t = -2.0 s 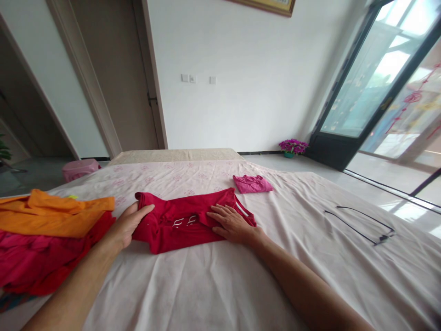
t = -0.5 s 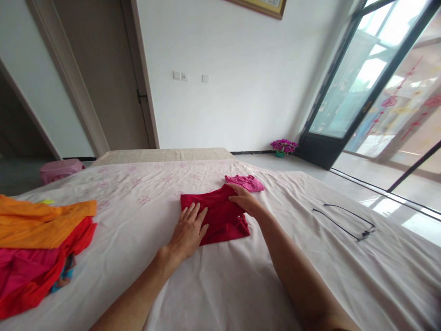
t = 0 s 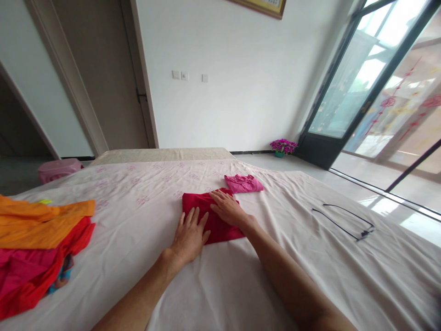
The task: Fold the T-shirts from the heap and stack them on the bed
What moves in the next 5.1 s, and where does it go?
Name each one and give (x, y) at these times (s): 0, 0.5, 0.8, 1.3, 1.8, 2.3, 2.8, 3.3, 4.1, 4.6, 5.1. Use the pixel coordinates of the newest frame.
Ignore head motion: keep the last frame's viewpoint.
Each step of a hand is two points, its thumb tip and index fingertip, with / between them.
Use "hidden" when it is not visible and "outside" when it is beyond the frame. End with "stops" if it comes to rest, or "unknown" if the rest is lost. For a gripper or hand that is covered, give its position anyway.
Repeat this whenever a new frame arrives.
dark red T-shirt: (212, 219) (210, 220) (204, 221) (196, 222) (197, 223) (211, 223) (216, 220) (215, 222) (203, 224) (187, 224) (189, 224)
left hand: (207, 230)/(208, 213) (195, 213)/(187, 201) (190, 214)/(187, 200) (185, 209)/(184, 209) (193, 209)/(191, 200) (205, 213)/(202, 196) (212, 223)/(211, 207) (216, 234)/(218, 218) (196, 220)/(196, 203) (182, 218)/(182, 208) (172, 227)/(180, 220)
right hand: (212, 205)/(209, 193) (211, 208)/(212, 197) (209, 209)/(209, 196) (199, 220)/(199, 203) (198, 226)/(198, 206) (204, 204)/(201, 200) (218, 205)/(215, 192) (212, 207)/(208, 201) (219, 201)/(214, 200) (214, 213)/(204, 201) (213, 212)/(203, 202)

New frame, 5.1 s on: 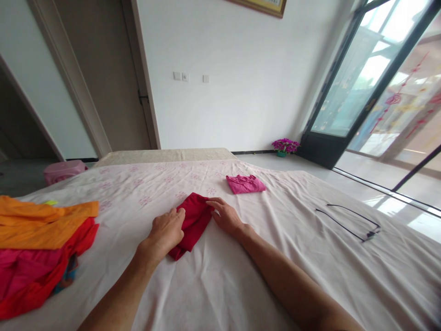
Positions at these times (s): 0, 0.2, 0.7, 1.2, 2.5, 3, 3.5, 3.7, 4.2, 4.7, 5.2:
dark red T-shirt: (191, 224) (190, 225) (193, 224) (193, 221) (189, 227) (189, 226) (191, 210) (194, 212) (196, 214) (197, 216) (198, 217)
left hand: (173, 228)/(182, 221) (175, 221)/(182, 216) (178, 233)/(189, 229) (195, 236)/(197, 234) unknown
right hand: (214, 213)/(204, 202) (212, 212)/(201, 201) (212, 210)/(202, 209) (213, 211)/(206, 211) (200, 222)/(197, 207) (201, 222)/(197, 206) unknown

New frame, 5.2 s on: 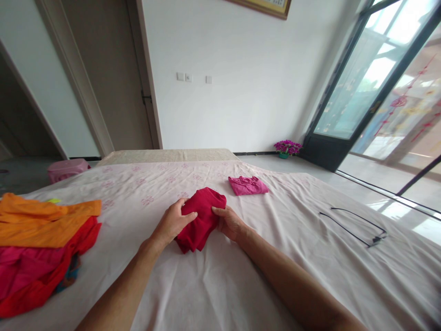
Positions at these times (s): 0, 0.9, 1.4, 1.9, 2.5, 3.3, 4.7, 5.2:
dark red T-shirt: (201, 219) (200, 218) (200, 218) (200, 218) (200, 217) (203, 215) (250, 181) (249, 180)
left hand: (197, 212)/(194, 201) (190, 201)/(192, 206) (186, 204)/(186, 203) (184, 205)/(185, 203) (180, 207)/(182, 205) (164, 215)/(159, 205) stops
right hand: (211, 210)/(209, 204) (213, 208)/(213, 203) (213, 208)/(213, 203) (214, 208)/(213, 203) (213, 208)/(213, 203) (216, 207)/(216, 202) (258, 179)/(261, 178) unknown

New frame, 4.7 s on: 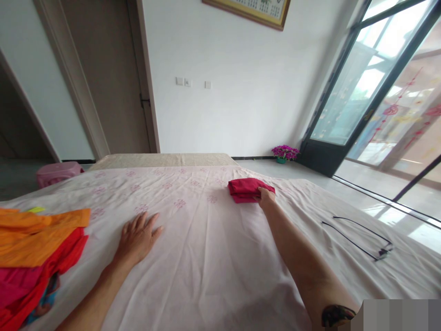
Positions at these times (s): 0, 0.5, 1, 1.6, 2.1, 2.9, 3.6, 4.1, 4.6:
orange T-shirt: (31, 236) (31, 236) (31, 236) (31, 236) (31, 236) (31, 236) (31, 236) outside outside
left hand: (158, 228)/(156, 215) (157, 228)/(156, 215) (158, 228)/(156, 215) (157, 227)/(156, 215) (157, 227)/(156, 215) (156, 227)/(156, 216) (141, 239)/(148, 227) unknown

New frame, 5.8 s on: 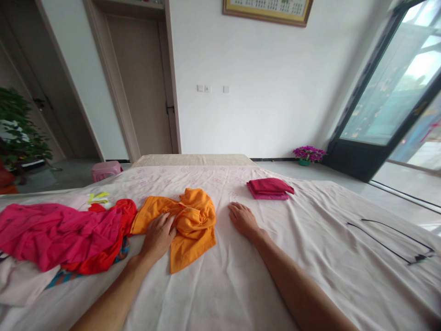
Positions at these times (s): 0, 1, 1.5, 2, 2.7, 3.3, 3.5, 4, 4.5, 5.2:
orange T-shirt: (183, 221) (183, 221) (182, 221) (186, 222) (195, 219) (201, 220) (198, 221) (197, 220) (194, 227) (192, 223)
left hand: (172, 227)/(175, 217) (172, 226)/(175, 225) (182, 229)/(188, 227) (180, 227)/(185, 223) (182, 227)/(186, 223) (175, 221)/(178, 218) (169, 218)/(172, 215) (168, 216)/(171, 214) (156, 216)/(160, 217) (159, 211)/(163, 212)
right hand: (231, 213)/(228, 207) (231, 214)/(227, 210) (220, 227)/(212, 218) (225, 215)/(220, 214) (233, 214)/(227, 205) (238, 205)/(232, 200) (233, 211)/(229, 206) (235, 203)/(232, 204) (226, 207)/(228, 209) (233, 199)/(230, 200)

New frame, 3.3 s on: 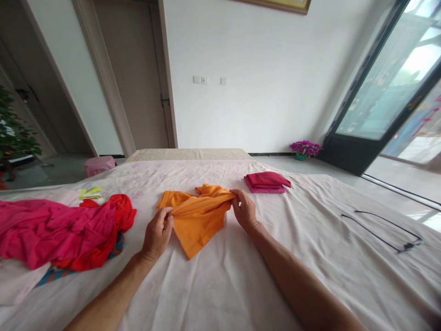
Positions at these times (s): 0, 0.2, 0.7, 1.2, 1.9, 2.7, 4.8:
orange T-shirt: (197, 214) (194, 214) (194, 214) (190, 221) (188, 217) (191, 222) (194, 214)
left hand: (171, 216)/(174, 212) (165, 212)/(167, 209) (163, 210)/(167, 208) (151, 211)/(155, 211) (154, 206)/(158, 206) (164, 208)/(163, 208) (144, 201)/(140, 200)
right hand: (235, 199)/(229, 193) (231, 205)/(226, 200) (232, 197)/(229, 197) (223, 200)/(225, 203) (230, 192)/(227, 194) (227, 211)/(224, 205) (245, 182)/(243, 183)

